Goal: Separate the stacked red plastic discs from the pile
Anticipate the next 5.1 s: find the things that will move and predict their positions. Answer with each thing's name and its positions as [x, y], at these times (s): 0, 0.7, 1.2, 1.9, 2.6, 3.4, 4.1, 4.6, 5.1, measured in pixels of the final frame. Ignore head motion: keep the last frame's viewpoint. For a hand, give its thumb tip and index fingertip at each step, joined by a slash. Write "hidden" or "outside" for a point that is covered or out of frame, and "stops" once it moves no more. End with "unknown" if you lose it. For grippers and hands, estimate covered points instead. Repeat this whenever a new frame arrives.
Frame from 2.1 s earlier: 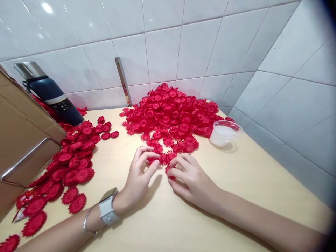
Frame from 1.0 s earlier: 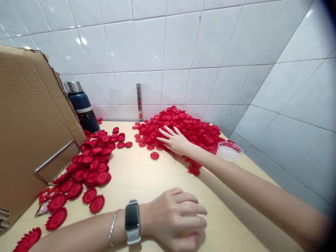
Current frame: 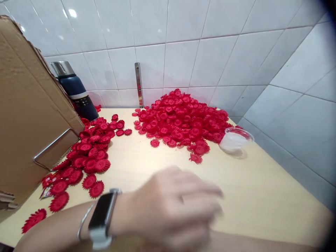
red serrated plastic disc: [128, 132] [128, 132] [128, 132] [128, 132] [128, 132] [128, 132] [128, 132] [129, 132] [184, 150]
left hand: [203, 220]/[220, 219] [158, 130]/[165, 131] [161, 131]/[166, 133] [161, 132]/[166, 134] [155, 126]/[161, 127] [149, 123]/[156, 124] [116, 125]/[115, 126] [133, 132]/[133, 128] [186, 155]/[188, 155]
right hand: outside/[145, 238] [171, 219]/[151, 193] outside [180, 213]/[158, 185] [181, 173]/[170, 153] [157, 210]/[140, 189] [185, 119]/[178, 119] [185, 119]/[181, 122] [189, 147]/[184, 157]

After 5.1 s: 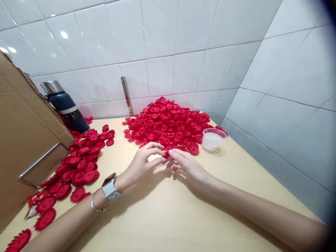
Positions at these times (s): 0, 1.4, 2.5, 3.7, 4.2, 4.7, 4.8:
red serrated plastic disc: [166, 154] [178, 173] [166, 168] [174, 179] [170, 173] [180, 176] [182, 171]
left hand: [166, 159]/[169, 158] [173, 176]/[174, 166] [171, 168]/[172, 182] [182, 189]/[174, 193] [175, 172]/[171, 188] [160, 154]/[176, 177] [160, 154]/[176, 175]
right hand: [169, 151]/[166, 161] [171, 173]/[178, 179] [165, 179]/[169, 170] [168, 179]/[176, 185] [168, 179]/[177, 179] [176, 172]/[185, 184] [175, 170]/[182, 180]

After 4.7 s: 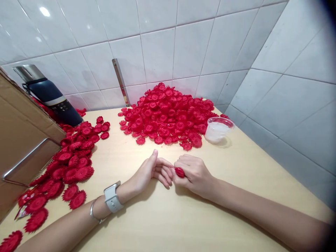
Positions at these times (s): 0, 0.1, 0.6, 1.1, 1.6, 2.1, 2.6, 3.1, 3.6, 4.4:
red serrated plastic disc: [180, 172] [182, 167] [176, 149] [179, 155] [181, 157] [183, 159] [182, 158] [181, 161] [182, 161] [175, 156]
left hand: [157, 148]/[176, 173] [157, 148]/[176, 170] [156, 149]/[173, 164] stops
right hand: [175, 168]/[185, 180] [174, 166]/[182, 176] [178, 145]/[171, 141] [176, 149]/[174, 156] [175, 152]/[182, 164] [177, 149]/[174, 152] [176, 150]/[176, 157] [176, 146]/[176, 159] [176, 147]/[178, 160] [174, 153]/[172, 151]

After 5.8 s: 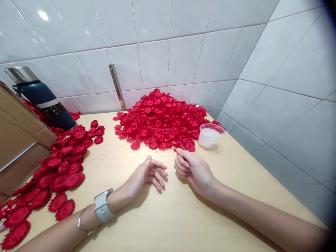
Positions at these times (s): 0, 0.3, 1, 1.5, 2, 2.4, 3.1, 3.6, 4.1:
red serrated plastic disc: [180, 164] [178, 164] [174, 162] [167, 168] [161, 163] [160, 164] stops
left hand: [149, 154]/[167, 170] [149, 154]/[166, 170] [162, 163]/[167, 172] [162, 169]/[164, 174] stops
right hand: [176, 150]/[188, 168] [174, 149]/[175, 164] [171, 162]/[170, 157] [164, 173]/[162, 164] [163, 166]/[160, 159] [163, 169]/[158, 160] [163, 169]/[159, 163] [163, 168]/[163, 164] [163, 168]/[164, 164]

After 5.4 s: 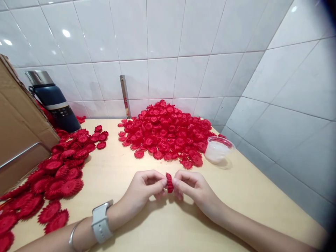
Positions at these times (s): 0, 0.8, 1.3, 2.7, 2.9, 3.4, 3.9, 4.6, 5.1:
red serrated plastic disc: [169, 183] [170, 189] [171, 182] [151, 163] [151, 161] [167, 177] [168, 182] [169, 184] [170, 184]
left hand: [170, 182]/[170, 189] [169, 188]/[171, 192] [166, 185]/[165, 187] [150, 162]/[149, 166] [149, 162]/[149, 164] [164, 178]/[169, 183] [165, 183]/[172, 188] [175, 194]/[171, 174] [175, 194]/[175, 180]
right hand: [171, 180]/[177, 193] [173, 185]/[178, 196] [177, 178]/[178, 190] outside [165, 210]/[152, 188] [173, 185]/[177, 194] [174, 184]/[170, 172] [175, 181]/[172, 182] [174, 187]/[169, 185]

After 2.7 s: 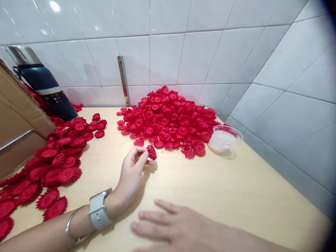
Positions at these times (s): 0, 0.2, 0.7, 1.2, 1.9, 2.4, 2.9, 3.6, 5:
red serrated plastic disc: [151, 153] [151, 150] [168, 167] [169, 172] [170, 174] [171, 174] [169, 177] [159, 169] [170, 207]
red serrated plastic disc: hidden hidden hidden hidden hidden hidden [171, 175] [180, 172] [182, 157]
left hand: [150, 151]/[149, 156] [149, 151]/[149, 154] [165, 168]/[170, 173] [166, 173]/[173, 178] [177, 184]/[173, 163] [176, 183]/[177, 170] [169, 174]/[180, 172] [161, 165]/[168, 163] [169, 195]/[183, 205]
right hand: outside [166, 199]/[152, 177] [174, 175]/[179, 183] [175, 174]/[172, 162] [176, 170]/[174, 172] [175, 177]/[170, 175] [176, 176]/[172, 178] [183, 171]/[182, 176] [180, 159]/[188, 162]

